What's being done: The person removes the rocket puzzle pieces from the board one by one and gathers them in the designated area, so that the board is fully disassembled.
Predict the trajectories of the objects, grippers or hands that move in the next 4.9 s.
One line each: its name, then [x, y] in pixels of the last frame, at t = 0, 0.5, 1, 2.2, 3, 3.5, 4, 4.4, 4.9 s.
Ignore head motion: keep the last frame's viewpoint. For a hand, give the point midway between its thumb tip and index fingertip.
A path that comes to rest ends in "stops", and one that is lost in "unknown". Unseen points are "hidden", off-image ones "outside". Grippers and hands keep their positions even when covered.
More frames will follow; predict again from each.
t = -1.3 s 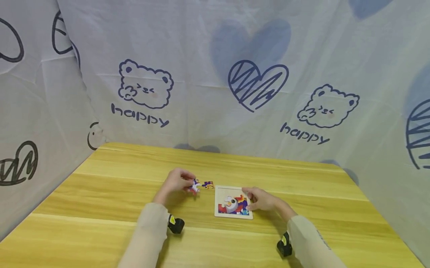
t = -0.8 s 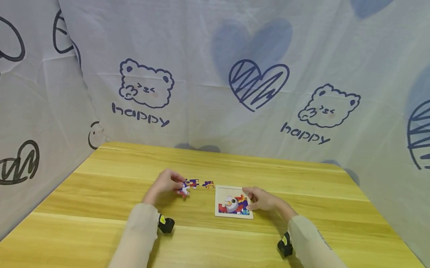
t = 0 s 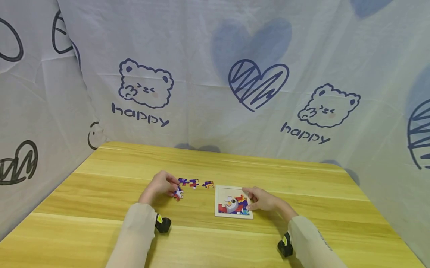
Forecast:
left hand: [180, 184] [177, 182] [186, 177] [220, 183] [229, 195] [229, 197] [228, 197] [228, 196] [228, 193]
right hand: [241, 194] [242, 194] [241, 194] [241, 197] [241, 197] [241, 198] [240, 202] stops

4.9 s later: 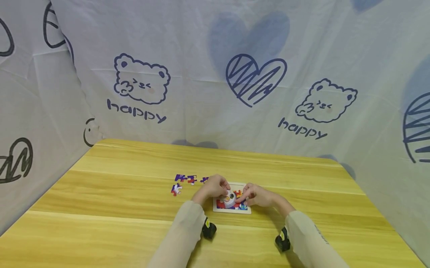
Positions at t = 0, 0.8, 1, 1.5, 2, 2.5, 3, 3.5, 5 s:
white puzzle piece with rocket porthole: [231, 196] [231, 195] [231, 195] [232, 192] [229, 189] [221, 188] [210, 187] [202, 187] [191, 193]
left hand: [226, 189] [227, 189] [226, 190] [227, 186] [224, 182] [216, 181] [207, 180] [199, 180] [193, 182]
right hand: [237, 199] [237, 199] [237, 199] [237, 200] [237, 200] [237, 200] [238, 196] [239, 190] [239, 194]

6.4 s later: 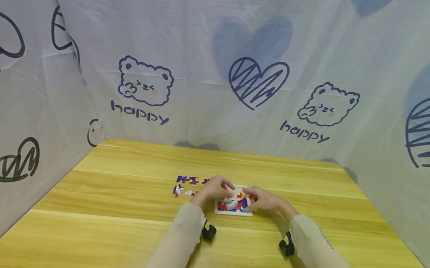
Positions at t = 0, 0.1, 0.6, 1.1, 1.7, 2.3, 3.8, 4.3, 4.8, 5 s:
orange and purple puzzle piece: [242, 199] [242, 199] [242, 199] [242, 199] [242, 197] [238, 192] [208, 191] [208, 196] stops
left hand: [231, 189] [233, 191] [236, 193] [237, 195] [237, 193] [233, 185] [205, 185] [205, 191] [207, 188] [210, 188]

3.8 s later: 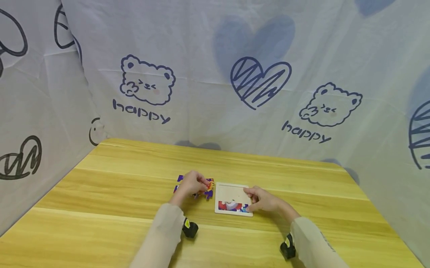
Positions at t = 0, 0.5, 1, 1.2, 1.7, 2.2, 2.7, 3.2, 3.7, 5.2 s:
left hand: [207, 185] [206, 191] [208, 188] [211, 188] [217, 191] [218, 198] [218, 199] [218, 201] [217, 200] [216, 194]

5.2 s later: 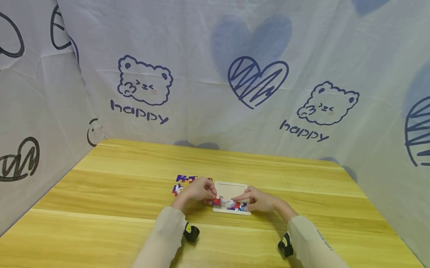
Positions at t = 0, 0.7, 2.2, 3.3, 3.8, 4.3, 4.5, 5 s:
red corner puzzle piece: [217, 202] [204, 199] [173, 205] stops
left hand: [214, 194] [202, 191] [172, 195] [187, 189] [206, 189] [221, 193] [225, 195] [228, 199]

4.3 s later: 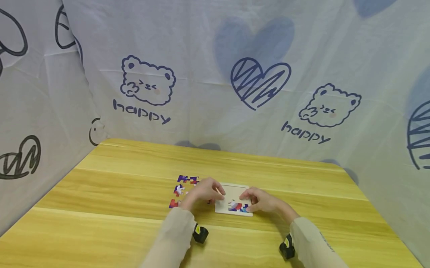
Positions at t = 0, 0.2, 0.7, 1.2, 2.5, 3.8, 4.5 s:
white and purple edge puzzle piece: [232, 205] [232, 205] [232, 205] [234, 206] [235, 205] [212, 199] [196, 199]
left hand: [223, 194] [227, 195] [229, 199] [230, 201] [231, 197] [211, 190] [195, 190]

